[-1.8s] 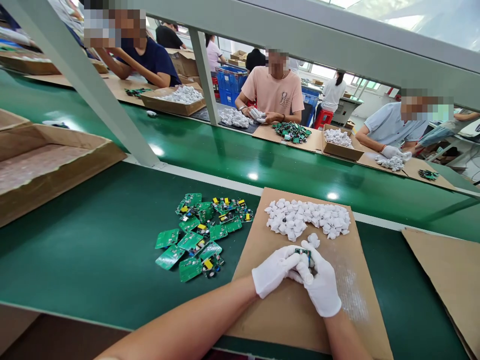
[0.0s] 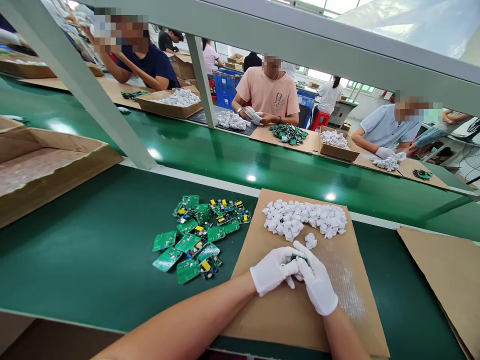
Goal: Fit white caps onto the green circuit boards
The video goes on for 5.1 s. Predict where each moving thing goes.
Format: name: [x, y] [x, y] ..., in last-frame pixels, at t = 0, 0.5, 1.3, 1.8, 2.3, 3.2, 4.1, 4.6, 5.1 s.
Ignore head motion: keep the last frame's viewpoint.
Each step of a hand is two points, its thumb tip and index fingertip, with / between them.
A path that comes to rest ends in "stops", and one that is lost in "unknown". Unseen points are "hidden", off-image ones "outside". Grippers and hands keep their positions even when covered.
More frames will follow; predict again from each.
green circuit board: [297, 258] [300, 259] [299, 268] [298, 264] [298, 262] [303, 253] [303, 253] [301, 250] [297, 243]
white plastic cap: [299, 266] [302, 266] [301, 263] [301, 260] [301, 259] [302, 258] [302, 256] [301, 256] [296, 249]
left hand: [306, 266]/[309, 267] [301, 260]/[311, 256] [296, 256]/[307, 255] [296, 255]/[301, 255] [301, 256]/[299, 256] [306, 267]/[309, 257] [304, 256]/[307, 259] [304, 257]/[307, 252] [295, 246]/[296, 237]
right hand: [300, 258]/[296, 241] [308, 255]/[301, 239] [305, 256]/[299, 241] [300, 259]/[300, 239] [301, 255]/[296, 241] [302, 257]/[291, 248] [293, 265]/[291, 248] [303, 254]/[291, 247] [320, 249]/[322, 230]

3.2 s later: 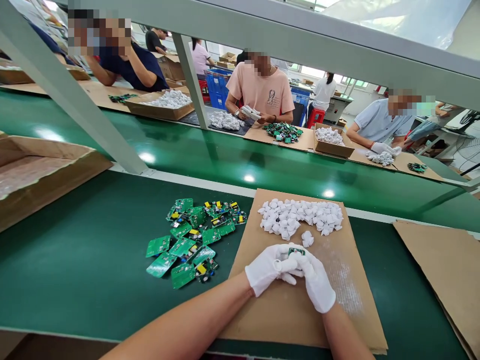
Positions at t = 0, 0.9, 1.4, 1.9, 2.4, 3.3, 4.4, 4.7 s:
green circuit board: [296, 252] [296, 253] [294, 250] [293, 247] [288, 195] [180, 172] stops
white plastic cap: [295, 257] [295, 256] [294, 256] [292, 253] [286, 200] [179, 169] stops
green circuit board: [239, 217] [239, 217] [239, 217] [239, 217] [239, 217] [239, 217] [289, 249] [290, 247]
left hand: [302, 265]/[306, 256] [300, 254]/[303, 258] [301, 255]/[304, 251] [291, 245]/[292, 236] [284, 195]/[278, 186] [249, 210]/[253, 203] [301, 261]/[295, 240] [299, 258]/[295, 237]
right hand: [299, 255]/[288, 247] [289, 264]/[288, 247] [299, 253]/[287, 246] [317, 246]/[319, 228] [310, 248]/[310, 237] [309, 248]/[305, 238] [329, 245]/[314, 253] [316, 247]/[306, 255]

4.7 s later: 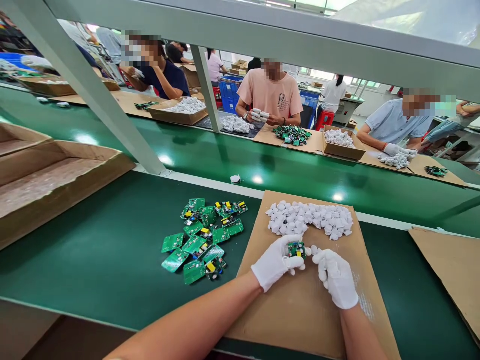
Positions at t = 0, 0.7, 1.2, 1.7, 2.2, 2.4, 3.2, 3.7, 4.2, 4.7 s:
left hand: [307, 262]/[302, 240] [298, 246]/[303, 234] [305, 250]/[306, 240] [304, 251]/[305, 239] [305, 255]/[305, 241] [305, 258]/[305, 242] [308, 254]/[309, 246] [311, 259]/[312, 257] stops
right hand: [324, 251]/[314, 259] [314, 260]/[312, 257] [315, 254]/[310, 249] [319, 254]/[313, 250] [313, 260]/[311, 250] [312, 258]/[311, 250] [309, 259]/[304, 249] [303, 265]/[303, 250] [304, 259]/[305, 239] [307, 263]/[299, 253]

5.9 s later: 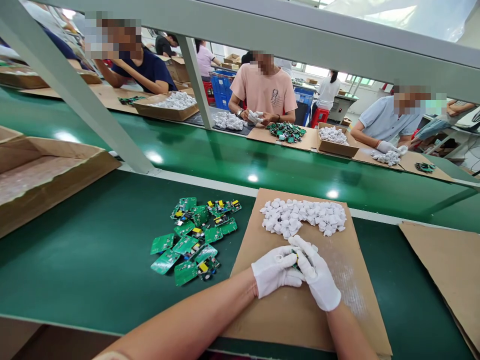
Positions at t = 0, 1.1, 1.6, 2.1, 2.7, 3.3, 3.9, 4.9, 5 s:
green circuit board: [295, 260] [301, 252] [302, 254] [302, 250] [303, 252] [300, 249] [302, 249] [289, 190] [287, 184]
white plastic cap: [293, 251] [299, 258] [300, 257] [300, 256] [301, 256] [300, 254] [303, 256] [286, 192] [285, 188]
left hand: [299, 257]/[307, 256] [302, 255]/[309, 256] [300, 249]/[308, 257] [307, 258]/[310, 258] [304, 258]/[312, 255] [306, 256]/[315, 249] [308, 261]/[314, 254] unknown

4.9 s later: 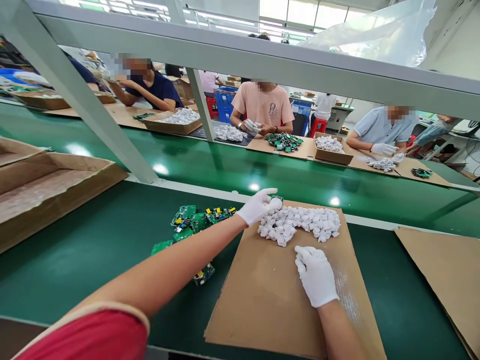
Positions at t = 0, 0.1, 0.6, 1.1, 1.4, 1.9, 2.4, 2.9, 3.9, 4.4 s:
green circuit board: [272, 195] [271, 190] [249, 188] [229, 188] stops
white plastic cap: [274, 198] [273, 194] [254, 185] [236, 185] stops
green circuit board: [230, 212] [230, 212] [230, 212] [230, 212] [230, 212] [228, 211] [253, 219] [284, 245] stops
white plastic cap: hidden hidden hidden hidden hidden hidden [313, 254] [298, 252] [290, 253] [290, 251]
right hand: [301, 259]/[295, 247] [300, 258]/[294, 250] [290, 267]/[294, 249] [284, 282]/[291, 250] [285, 280]/[293, 248] [295, 265]/[298, 243] [309, 254]/[310, 243] [304, 260]/[305, 249] [299, 262]/[297, 255] [297, 260]/[295, 246]

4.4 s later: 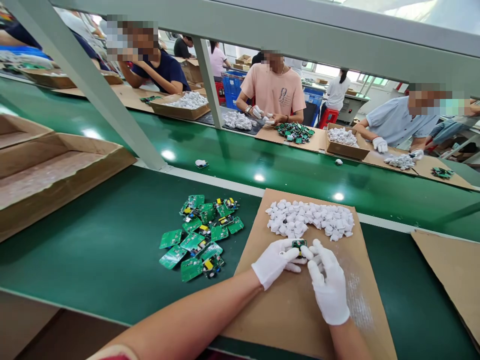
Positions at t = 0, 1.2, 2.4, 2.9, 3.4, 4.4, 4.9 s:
green circuit board: [299, 246] [306, 256] [304, 262] [307, 261] [308, 263] [302, 253] [305, 255]
left hand: [305, 251]/[308, 247] [312, 261]/[315, 263] [304, 259]/[309, 259] [304, 262]/[306, 264] [308, 264]/[314, 264] [310, 258]/[308, 267] [308, 256]/[310, 268]
right hand: [309, 260]/[307, 244] [304, 260]/[304, 242] [312, 257]/[305, 241] [303, 263]/[302, 244] [306, 259]/[302, 244] [308, 256]/[301, 243] [300, 265]/[302, 243]

